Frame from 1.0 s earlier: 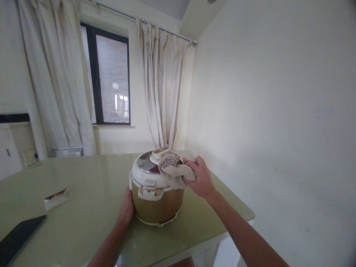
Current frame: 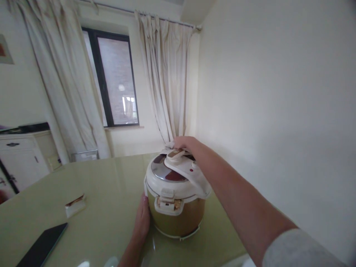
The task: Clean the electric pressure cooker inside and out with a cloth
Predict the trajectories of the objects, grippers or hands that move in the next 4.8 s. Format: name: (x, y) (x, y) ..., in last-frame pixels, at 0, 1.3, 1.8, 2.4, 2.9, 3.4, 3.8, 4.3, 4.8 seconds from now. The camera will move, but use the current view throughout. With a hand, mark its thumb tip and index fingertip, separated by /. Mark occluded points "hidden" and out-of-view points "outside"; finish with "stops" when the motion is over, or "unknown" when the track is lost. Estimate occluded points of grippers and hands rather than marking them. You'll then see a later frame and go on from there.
beige patterned cloth: (170, 145) (169, 156) (184, 155) (186, 150) (208, 163) (210, 167) (209, 167) (221, 176) (191, 154)
left hand: (145, 197)/(148, 190) (145, 197)/(149, 188) (146, 195)/(150, 187) (135, 179)/(139, 170) (183, 154)/(184, 144) (182, 154)/(185, 150) (181, 154)/(183, 150) stops
right hand: (175, 152)/(175, 149) (171, 162)/(168, 151) (186, 167)/(188, 161) (188, 155)/(185, 147) (209, 172)/(201, 164) (218, 177)/(210, 175) (218, 178)/(209, 177) (217, 172)/(208, 166) (186, 153)/(188, 155)

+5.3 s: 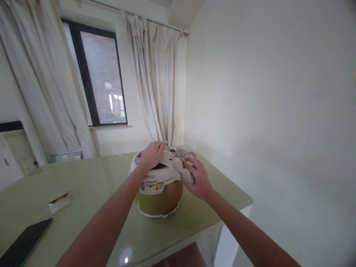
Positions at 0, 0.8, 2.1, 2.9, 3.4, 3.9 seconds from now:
beige patterned cloth: (184, 164) hidden (162, 183) (177, 191) (139, 211) (128, 197)
left hand: (163, 144)/(166, 146) (158, 140)/(164, 145) (158, 139)/(163, 148) (156, 139)/(162, 144) (112, 231)/(123, 201) (140, 194)/(124, 181)

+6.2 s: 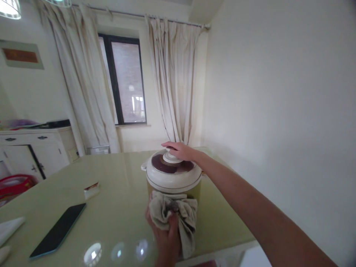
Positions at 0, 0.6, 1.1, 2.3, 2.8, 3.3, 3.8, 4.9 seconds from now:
beige patterned cloth: hidden (157, 168) (168, 188) (186, 188) (155, 198) (155, 217) (173, 205) (155, 181)
right hand: (168, 151)/(160, 147) (172, 143)/(166, 143) (171, 141)/(167, 146) (169, 142)/(171, 148) (164, 147)/(162, 148) (165, 146)/(163, 149) (166, 146)/(163, 148) (166, 145)/(165, 146)

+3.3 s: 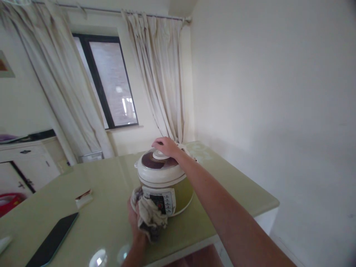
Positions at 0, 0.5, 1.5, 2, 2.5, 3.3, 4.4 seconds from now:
beige patterned cloth: (149, 215) (164, 201) (145, 181) (147, 157) (135, 165) (151, 191) (148, 184)
left hand: (144, 203)/(141, 189) (187, 207)/(192, 197) (148, 158)/(147, 152) (153, 146)/(150, 146) (141, 153)/(141, 154) (145, 171)/(144, 161) (147, 160)/(149, 158)

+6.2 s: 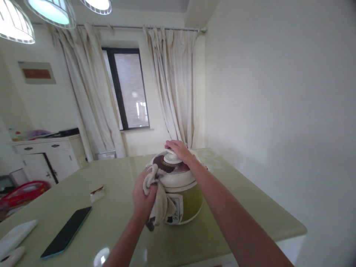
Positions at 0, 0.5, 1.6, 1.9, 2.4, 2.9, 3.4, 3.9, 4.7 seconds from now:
beige patterned cloth: (158, 199) (157, 181) (159, 188) (156, 182) (155, 180) (155, 182) (163, 184) (164, 184) (160, 184)
left hand: (153, 182)/(152, 171) (163, 157)/(164, 155) (162, 163)/(165, 158) (161, 158)/(164, 156) (161, 156)/(162, 156) (158, 158)/(160, 157) (166, 174)/(172, 164) (164, 174)/(170, 163) (164, 163)/(167, 160)

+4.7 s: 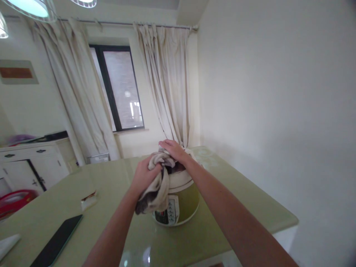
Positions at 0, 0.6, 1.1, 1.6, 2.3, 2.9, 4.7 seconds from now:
beige patterned cloth: (156, 185) (159, 188) (147, 173) (161, 187) (160, 187) (157, 185) hidden
left hand: (159, 164)/(162, 161) (159, 177)/(163, 167) (155, 151)/(154, 153) (167, 167)/(168, 163) (163, 165)/(164, 164) (162, 155)/(156, 158) unknown
right hand: (159, 142)/(160, 149) (160, 141)/(162, 149) (160, 141)/(162, 149) (159, 141)/(162, 149) (160, 140)/(163, 149) (164, 136)/(162, 145) (160, 143)/(165, 151)

